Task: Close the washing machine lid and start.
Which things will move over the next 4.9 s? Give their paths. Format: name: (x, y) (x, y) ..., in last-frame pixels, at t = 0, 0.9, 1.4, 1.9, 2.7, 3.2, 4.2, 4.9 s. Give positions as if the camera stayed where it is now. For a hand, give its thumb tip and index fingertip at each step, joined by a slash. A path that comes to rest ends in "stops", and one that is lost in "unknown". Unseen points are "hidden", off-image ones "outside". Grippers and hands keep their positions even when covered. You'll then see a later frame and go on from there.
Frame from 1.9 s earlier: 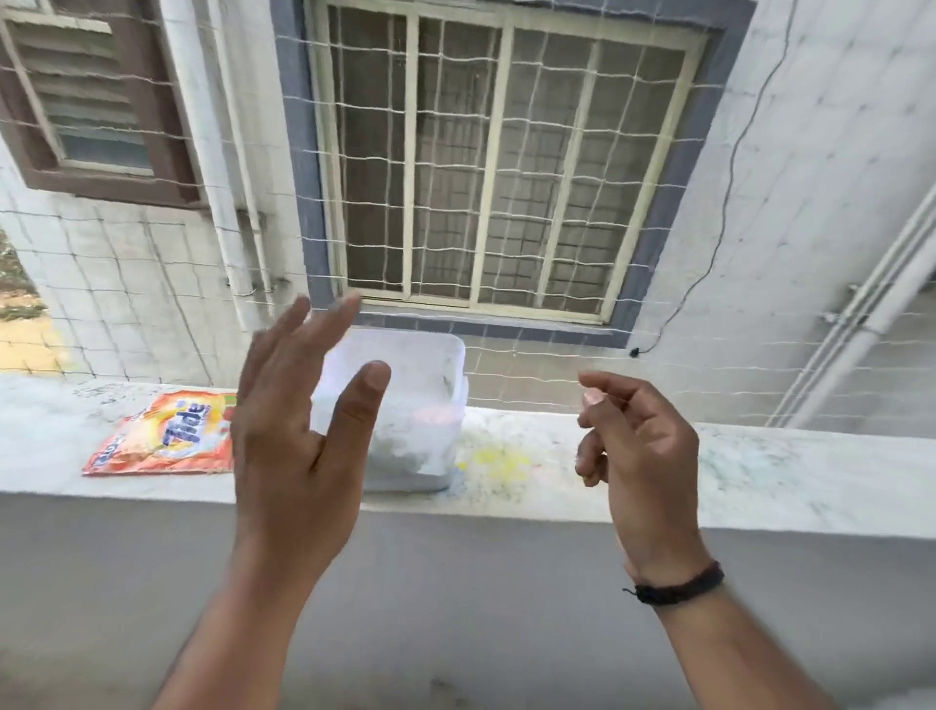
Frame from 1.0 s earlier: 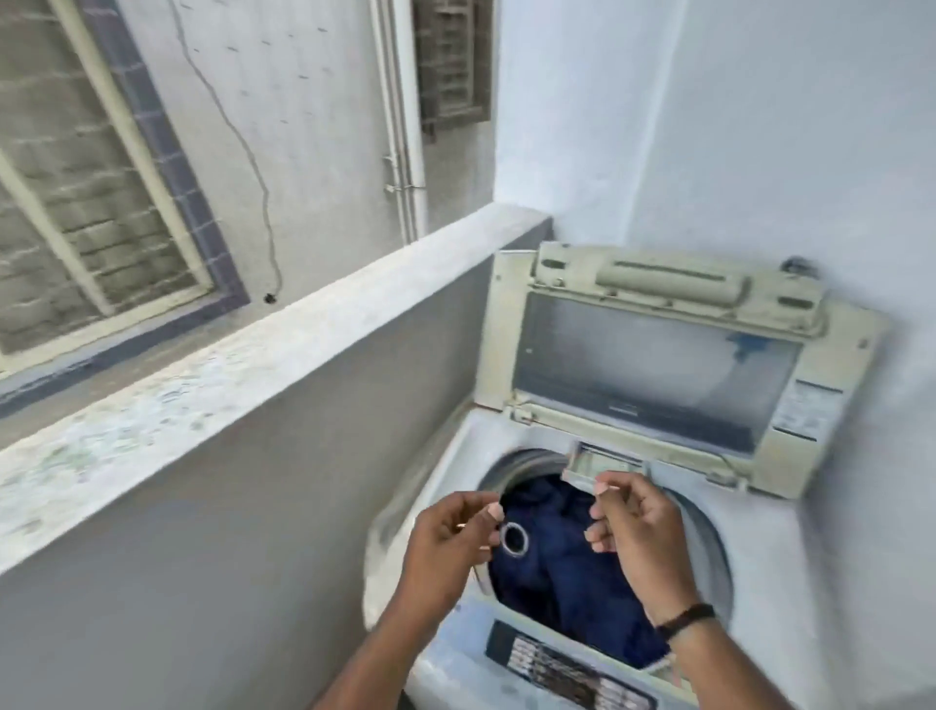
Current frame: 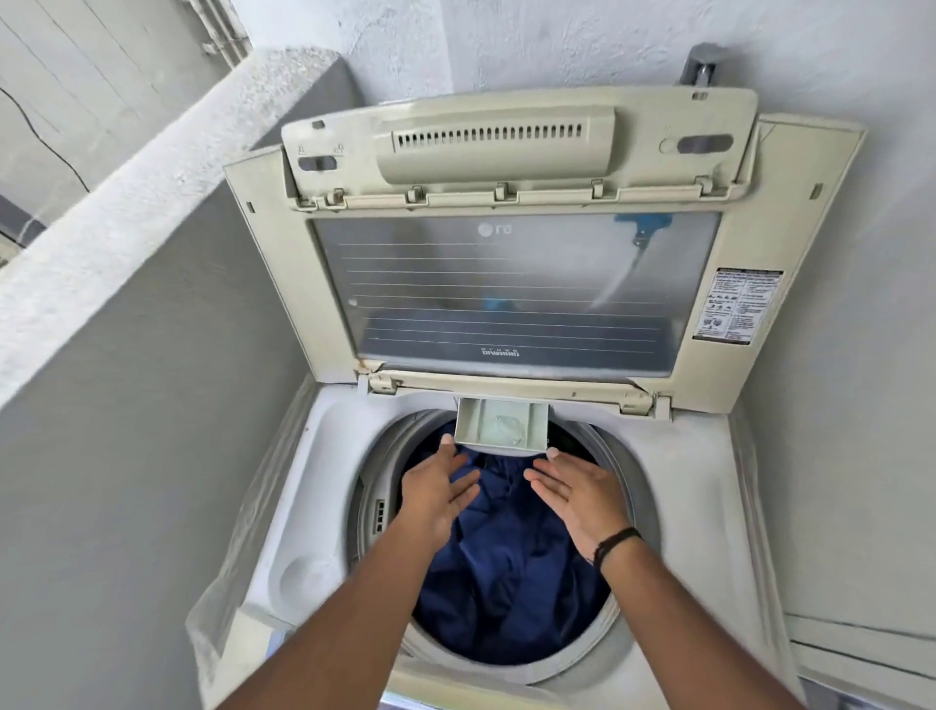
detergent drawer: (502, 426) (502, 410) (482, 408) hidden hidden hidden hidden hidden
washing machine lid with window: (510, 278) (510, 278) (510, 278) (501, 272) (464, 494) (453, 543) (444, 566) (444, 566)
left hand: (453, 438)/(465, 446) (456, 406)/(475, 413) (437, 377)/(438, 402) (441, 189)/(380, 102) (354, 574)/(360, 522) (395, 686)/(400, 644) outside/(387, 647) outside/(385, 650)
right hand: (547, 455)/(541, 456) (542, 416)/(539, 421) (522, 395)/(518, 425) (545, 209)/(598, 81) (515, 677)/(520, 587) outside outside outside

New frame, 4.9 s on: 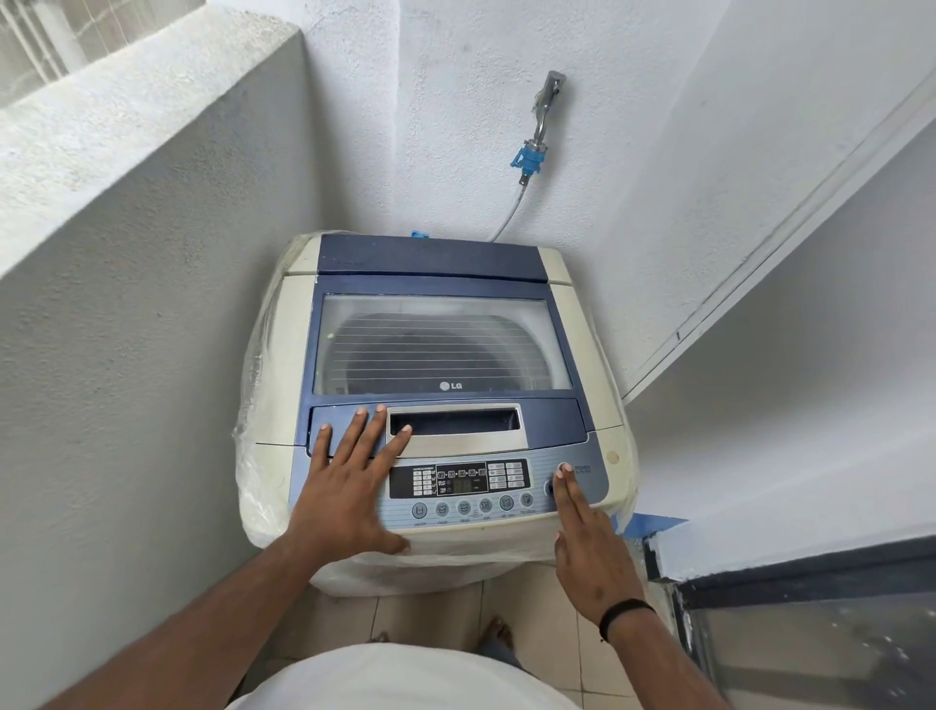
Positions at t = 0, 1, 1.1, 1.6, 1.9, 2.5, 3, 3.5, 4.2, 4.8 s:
right hand: (565, 537)/(564, 471) (556, 523)/(570, 466) (557, 519)/(569, 466) (564, 506)/(561, 467) (560, 517)/(565, 463) (527, 546)/(574, 468) (528, 536)/(570, 465) (449, 569)/(464, 513) (433, 582)/(444, 515) (431, 562)/(441, 509)

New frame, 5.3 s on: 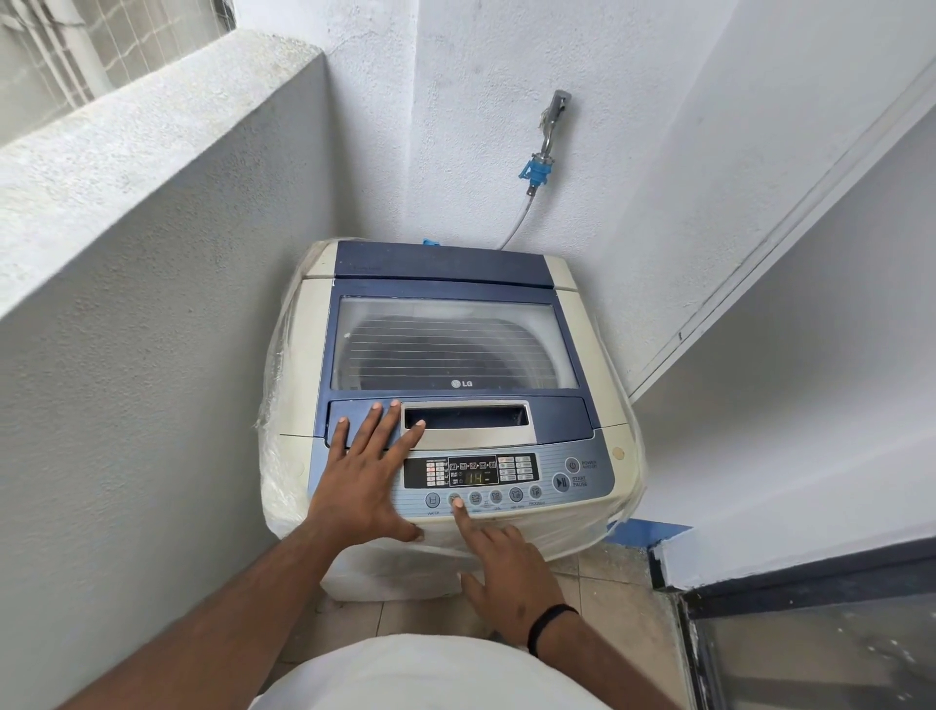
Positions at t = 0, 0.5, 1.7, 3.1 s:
right hand: (459, 573)/(458, 495) (479, 542)/(467, 500) (556, 483)/(584, 483) (561, 530)/(570, 500)

